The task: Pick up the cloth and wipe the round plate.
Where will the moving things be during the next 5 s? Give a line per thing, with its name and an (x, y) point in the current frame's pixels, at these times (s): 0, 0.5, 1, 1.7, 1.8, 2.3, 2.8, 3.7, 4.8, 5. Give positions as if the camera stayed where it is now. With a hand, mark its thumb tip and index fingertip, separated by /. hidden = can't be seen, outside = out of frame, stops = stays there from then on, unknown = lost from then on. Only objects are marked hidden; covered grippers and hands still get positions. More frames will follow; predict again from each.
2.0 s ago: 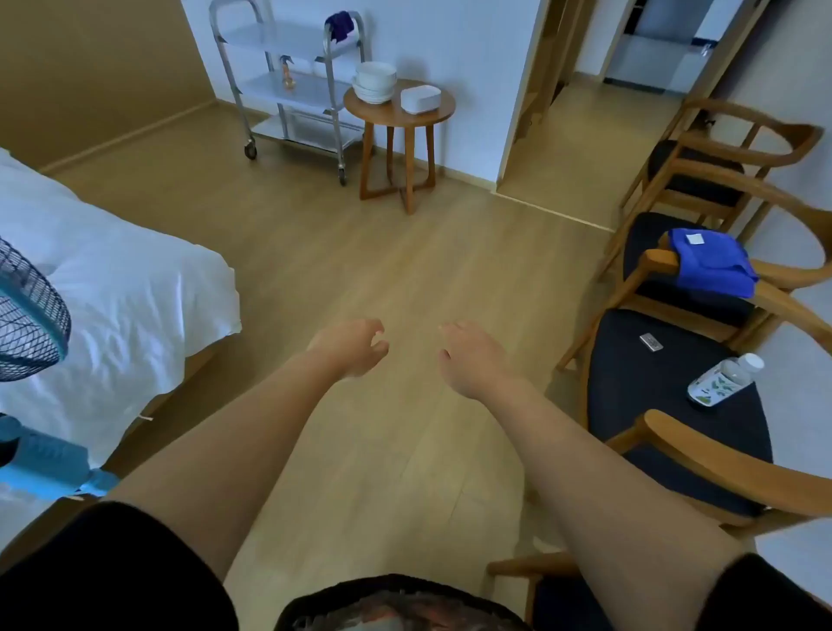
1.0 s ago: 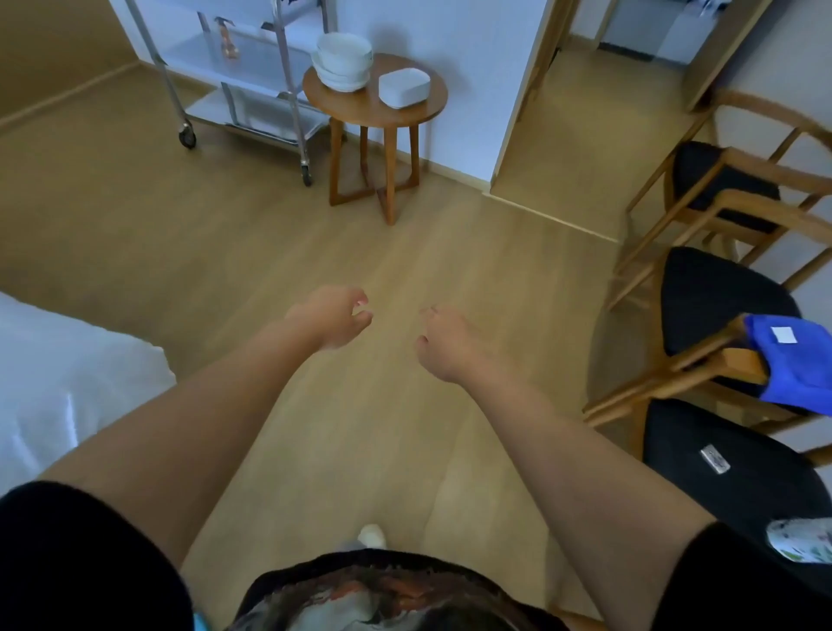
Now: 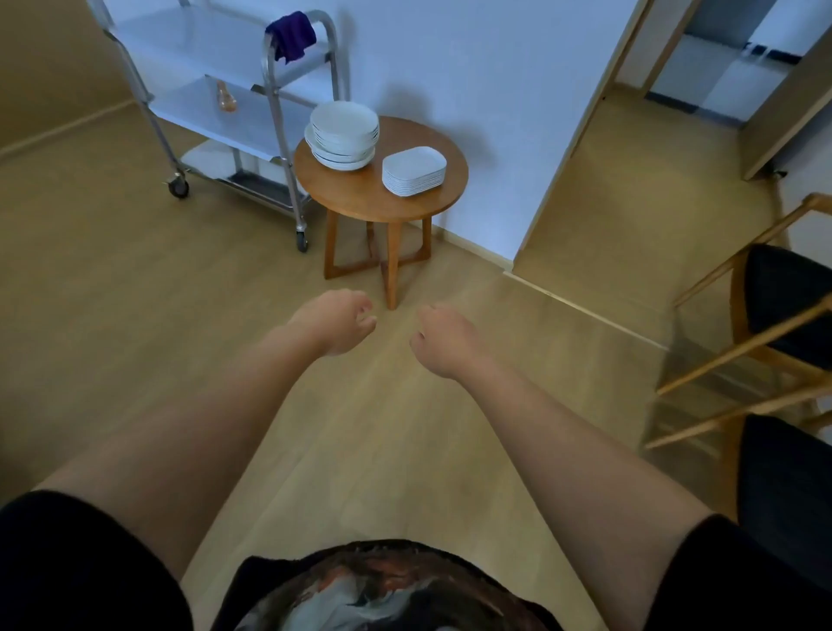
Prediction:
purple cloth: (291, 34) (291, 34) (291, 34) (291, 34) (291, 34) (291, 34) (301, 27) (349, 46) (364, 104) (363, 107)
left hand: (377, 313)/(369, 302) (338, 212)/(335, 210) (289, 115)/(292, 118) (284, 50)/(286, 57) (284, 45)/(286, 49) (284, 31)/(286, 15) (292, 44)/(302, 22) (330, 51)/(347, 46) (318, 98)/(315, 102) (319, 105)/(314, 110)
right hand: (420, 326)/(424, 322) (364, 224)/(366, 220) (305, 122)/(311, 125) (301, 69)/(308, 67) (300, 64)/(306, 65) (300, 53)/(302, 57) (314, 57)/(317, 64) (358, 36)/(356, 48) (365, 88)/(362, 95) (364, 94)/(362, 100)

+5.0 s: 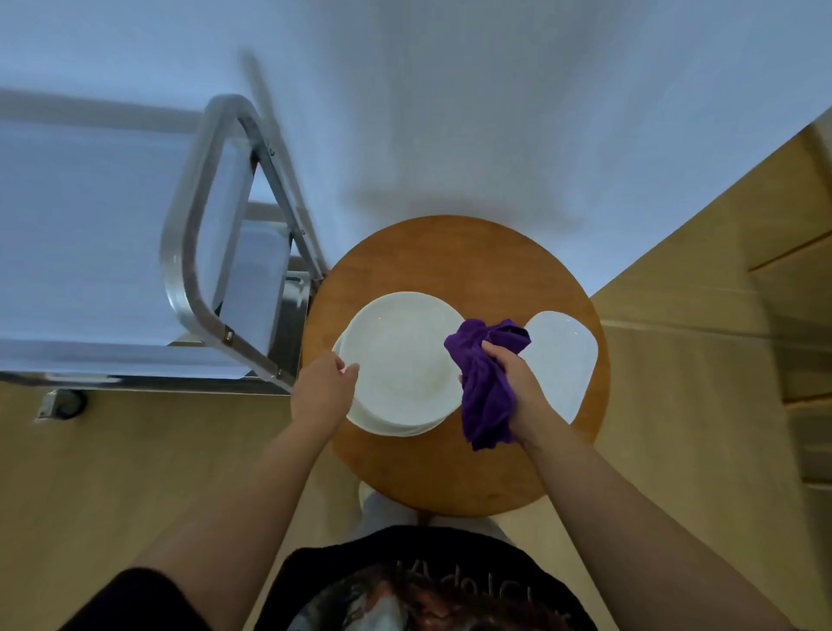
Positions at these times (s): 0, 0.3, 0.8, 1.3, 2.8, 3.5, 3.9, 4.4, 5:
purple cloth: (485, 375) (471, 367) (485, 358) (514, 371) (441, 351) (451, 318) (484, 293) (422, 327) (520, 286)
round white plate: (404, 358) (404, 358) (404, 353) (405, 352) (448, 318) (429, 273) (435, 319) (427, 290) (424, 260)
left hand: (355, 362)/(344, 367) (356, 364)/(335, 359) (345, 357)/(337, 352) (345, 339)/(348, 350) (354, 295)/(383, 319) (388, 294)/(400, 301) (351, 277)/(377, 289) (321, 246)/(363, 277) (313, 248)/(365, 253)
right hand: (473, 343)/(468, 350) (457, 337)/(454, 344) (472, 327)/(467, 331) (507, 339)/(503, 344) (401, 429)/(377, 364) (422, 375)/(409, 329) (455, 358)/(437, 297) (371, 409)/(356, 314) (468, 266)/(477, 228)

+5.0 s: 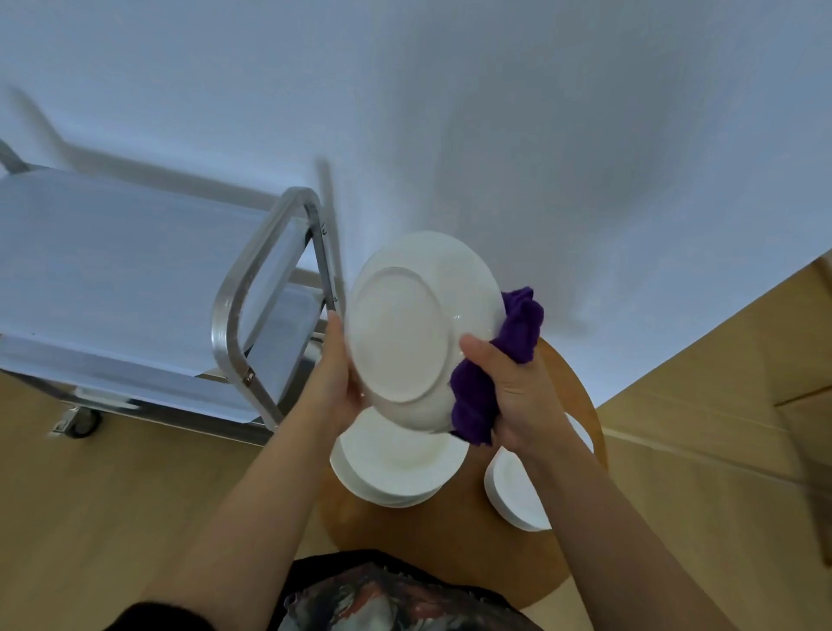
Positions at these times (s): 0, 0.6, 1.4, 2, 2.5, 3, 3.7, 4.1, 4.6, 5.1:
purple cloth: (498, 364) (452, 260) (482, 306) (515, 316) (478, 325) (476, 347) (456, 350) (503, 349) (532, 403) (518, 360)
round white plate: (424, 332) (419, 338) (445, 307) (455, 320) (434, 296) (455, 271) (440, 308) (483, 298) (489, 332) (453, 315)
left hand: (339, 310)/(380, 321) (372, 248)/(374, 301) (359, 224)/(349, 280) (365, 254)/(417, 299) (379, 239)/(433, 241) (466, 286)/(465, 304) (397, 269)/(428, 292) (485, 335)/(465, 356) (439, 339)/(412, 307) (401, 323)/(403, 325)
right hand: (454, 339)/(466, 312) (405, 307)/(403, 262) (461, 285)/(499, 203) (496, 283)/(506, 237) (494, 286)/(514, 276) (494, 249)/(469, 271) (412, 360)/(442, 309) (541, 277)/(505, 295) (527, 356)/(535, 348) (499, 331)/(511, 327)

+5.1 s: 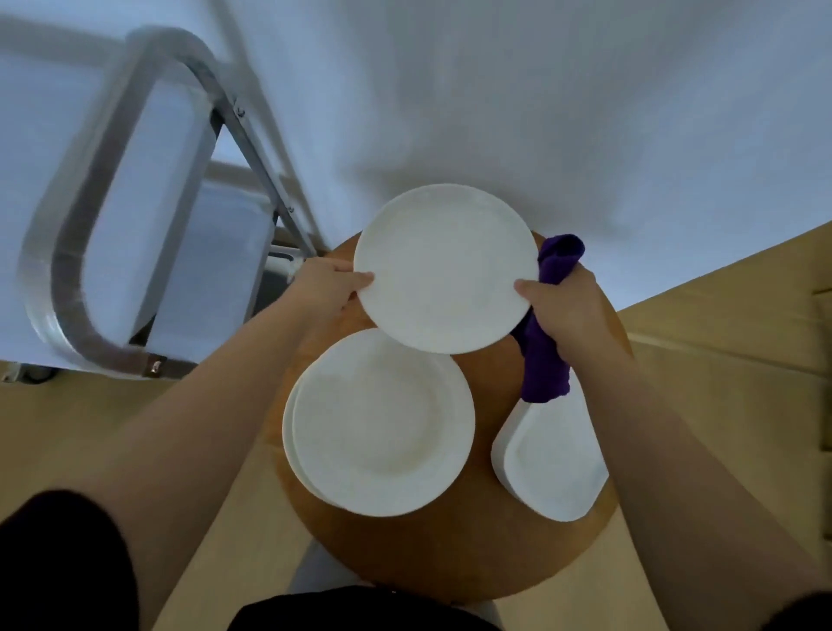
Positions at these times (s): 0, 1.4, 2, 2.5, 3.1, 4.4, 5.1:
purple cloth: (546, 325) (479, 381) (475, 395) (461, 405) (369, 435) (441, 349) (410, 451)
round white plate: (446, 268) (420, 328) stops
round white plate: (383, 422) (379, 417) (377, 425) (386, 418) (377, 379) (374, 381) (385, 356)
left hand: (368, 271)/(372, 275) (309, 373)/(297, 377) (316, 365)/(337, 383) (296, 398)/(328, 384) (270, 368)/(307, 370) (258, 374)/(309, 353) (260, 333)/(318, 334)
right hand: (518, 279)/(537, 275) (450, 391)/(463, 368) (444, 397)/(462, 371) (407, 400)/(447, 361) (317, 490)/(297, 435) (373, 362)/(398, 298) (382, 462)/(376, 430)

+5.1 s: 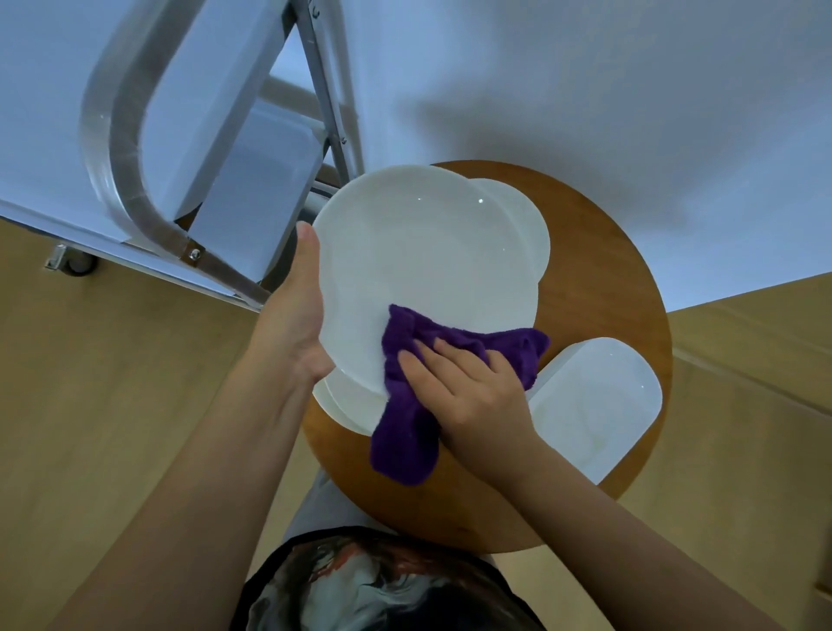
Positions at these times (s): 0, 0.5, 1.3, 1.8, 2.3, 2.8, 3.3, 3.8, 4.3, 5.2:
purple cloth: (435, 377) (593, 343) (577, 345) (435, 297) (527, 272) (552, 279) (531, 309) (496, 267) (418, 337) (477, 344)
round white plate: (425, 282) (474, 245) (430, 305) (432, 353) (420, 286) (440, 326) (434, 309) (432, 291) (390, 294) (398, 292)
left hand: (308, 224)/(361, 246) (323, 221)/(374, 243) (387, 300)/(380, 249) (429, 326)/(436, 268) (383, 319)/(378, 237) (357, 229)/(432, 261) (403, 281)/(427, 258) (432, 283)/(432, 259) (360, 272)/(407, 278) (372, 268)/(394, 246)
right hand: (406, 382)/(404, 350) (500, 345)/(524, 303) (540, 325)/(578, 309) (403, 337)/(388, 224) (498, 249)/(533, 231) (515, 266)/(516, 242) (515, 284)/(535, 272) (483, 220)/(479, 215) (371, 370)/(394, 299) (443, 354)/(446, 334)

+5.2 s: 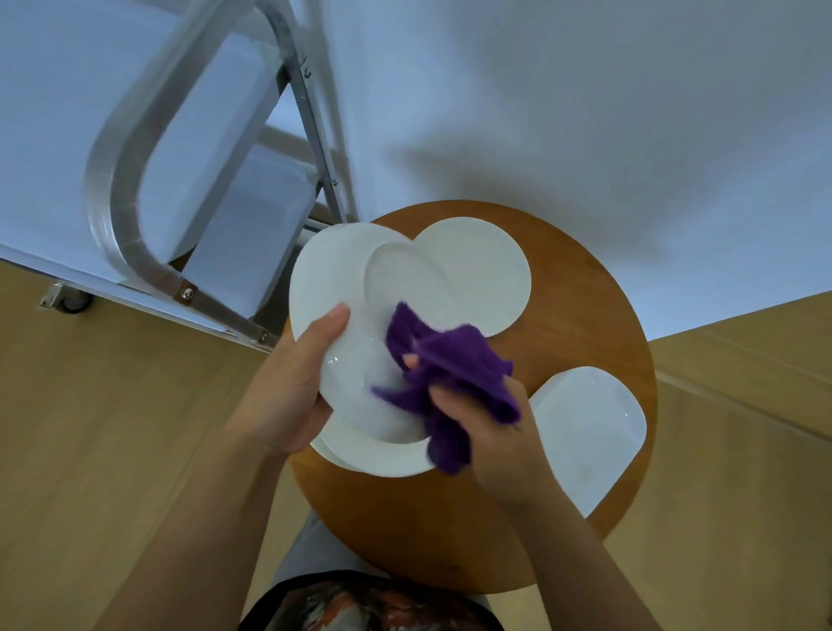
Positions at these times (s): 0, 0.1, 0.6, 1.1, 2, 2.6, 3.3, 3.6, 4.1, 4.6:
purple cloth: (449, 377) (487, 406) (535, 395) (554, 313) (532, 295) (510, 344) (513, 369) (525, 381) (437, 389) (366, 354)
round white plate: (377, 328) (383, 335) (449, 332) (468, 255) (465, 271) stops
round white plate: (380, 455) (380, 455) (380, 455) (380, 455) (380, 455) (380, 455) (389, 368) (368, 369) (317, 382) (271, 371)
left hand: (351, 307)/(374, 285) (368, 331)/(385, 305) (490, 439)/(487, 346) (380, 234)/(383, 246) (404, 252)/(399, 263) (333, 366)/(313, 362) (332, 351)/(318, 358) (317, 344)/(331, 355) (282, 379)/(318, 357) (284, 368)/(329, 347)
right hand: (417, 388)/(420, 368) (476, 364)/(484, 343) (515, 343)/(523, 333) (534, 276)/(546, 266) (535, 288)/(541, 284) (512, 317)/(525, 321) (506, 352)/(524, 348) (515, 376)/(535, 371) (393, 361)/(467, 333) (297, 342)/(339, 290)

